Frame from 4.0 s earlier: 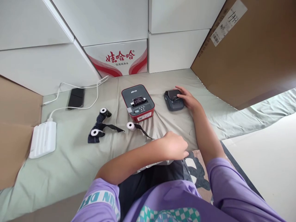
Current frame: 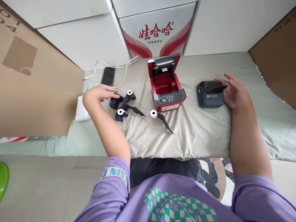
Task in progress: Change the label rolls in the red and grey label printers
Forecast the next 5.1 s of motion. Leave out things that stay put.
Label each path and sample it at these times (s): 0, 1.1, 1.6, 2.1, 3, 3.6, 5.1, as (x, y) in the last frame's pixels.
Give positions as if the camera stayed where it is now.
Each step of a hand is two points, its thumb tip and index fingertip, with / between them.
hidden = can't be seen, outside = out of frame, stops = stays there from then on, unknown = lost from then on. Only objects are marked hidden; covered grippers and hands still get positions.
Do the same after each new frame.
black label roll with white core: (130, 96) (175, 88) (166, 87) (166, 92) (166, 92) hidden hidden
right hand: (225, 82)/(226, 75) (226, 82)/(226, 76) (225, 81)/(226, 76) (223, 81)/(224, 75) (168, 107)/(185, 80) (185, 92)/(182, 78) (209, 91)/(229, 78)

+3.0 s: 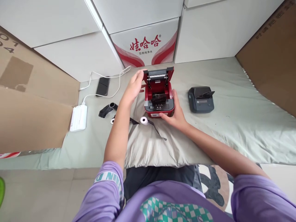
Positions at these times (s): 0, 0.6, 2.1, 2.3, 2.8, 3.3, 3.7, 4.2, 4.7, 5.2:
grey label printer: (201, 100) (201, 100) (200, 101) (199, 101) (194, 103) stops
white label roll with black tail: (144, 121) (144, 121) (144, 121) (144, 121) (144, 121) (144, 121) (144, 121) (145, 121) (93, 130) (96, 130)
left hand: (144, 68)/(149, 72) (150, 97)/(151, 87) (178, 101)/(180, 105) (199, 121)/(200, 122) (185, 114)/(186, 102) (185, 118)/(186, 104) (188, 120)/(185, 109) (143, 124)/(147, 120) (96, 128)/(91, 128) (165, 120)/(165, 116)
right hand: (159, 115)/(174, 88) (173, 100)/(171, 86) (199, 96)/(217, 83) (189, 106)/(214, 82) (190, 106)/(210, 82) (186, 108)/(207, 85) (187, 108)/(207, 85) (187, 108)/(206, 86) stops

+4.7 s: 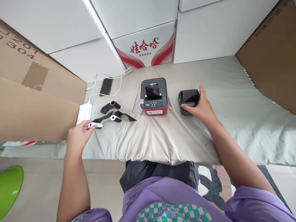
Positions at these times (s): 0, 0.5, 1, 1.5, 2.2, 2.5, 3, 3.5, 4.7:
red label printer: (154, 96) (154, 96) (154, 97) (147, 95) stops
left hand: (97, 123)/(93, 123) (157, 116)/(158, 113) (176, 105)/(170, 97) (168, 102)/(161, 95) (171, 104)/(169, 94) (175, 109)/(180, 101) stops
right hand: (181, 106)/(200, 85) (182, 106)/(200, 85) (183, 105)/(199, 85) (183, 105)/(199, 85) (183, 105)/(198, 86) (183, 105)/(198, 86) (182, 105)/(202, 85) (183, 104)/(201, 85) (201, 86)/(195, 84)

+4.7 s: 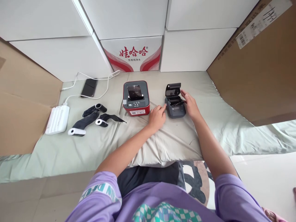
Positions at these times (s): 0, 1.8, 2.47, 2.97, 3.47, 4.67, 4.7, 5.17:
black label roll with white end: (101, 123) (101, 123) (139, 99) (179, 99) (176, 103) hidden hidden hidden
left hand: (162, 112)/(166, 105) (180, 148)/(184, 148) unknown
right hand: (185, 93)/(179, 91) (109, 123)/(100, 121) (139, 96)/(138, 101) (179, 100)/(179, 96) (176, 100)/(176, 97) (176, 102)/(175, 91) (177, 102)/(176, 91) (184, 93)/(182, 90)

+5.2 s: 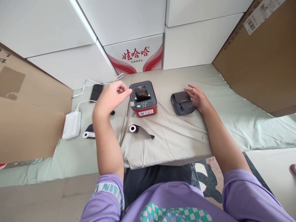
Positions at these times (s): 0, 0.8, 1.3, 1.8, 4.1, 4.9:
thin black label roll: (112, 112) (112, 112) (112, 112) (112, 112) hidden (144, 95)
black label roll with white core: hidden (142, 93) (142, 93) hidden (120, 111) (120, 111)
left hand: (133, 93)/(129, 96) (136, 106)/(131, 104) (134, 94)/(135, 95) unknown

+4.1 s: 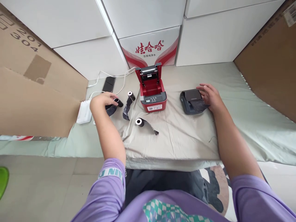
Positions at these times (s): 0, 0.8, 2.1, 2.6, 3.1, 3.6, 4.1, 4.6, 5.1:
right hand: (201, 86)/(200, 85) (201, 86)/(200, 85) (180, 69)/(179, 68) (160, 74)/(160, 79) (159, 87)/(158, 80) (158, 87)/(158, 79) (206, 81)/(201, 83) (200, 83)/(197, 83) (200, 83)/(198, 83)

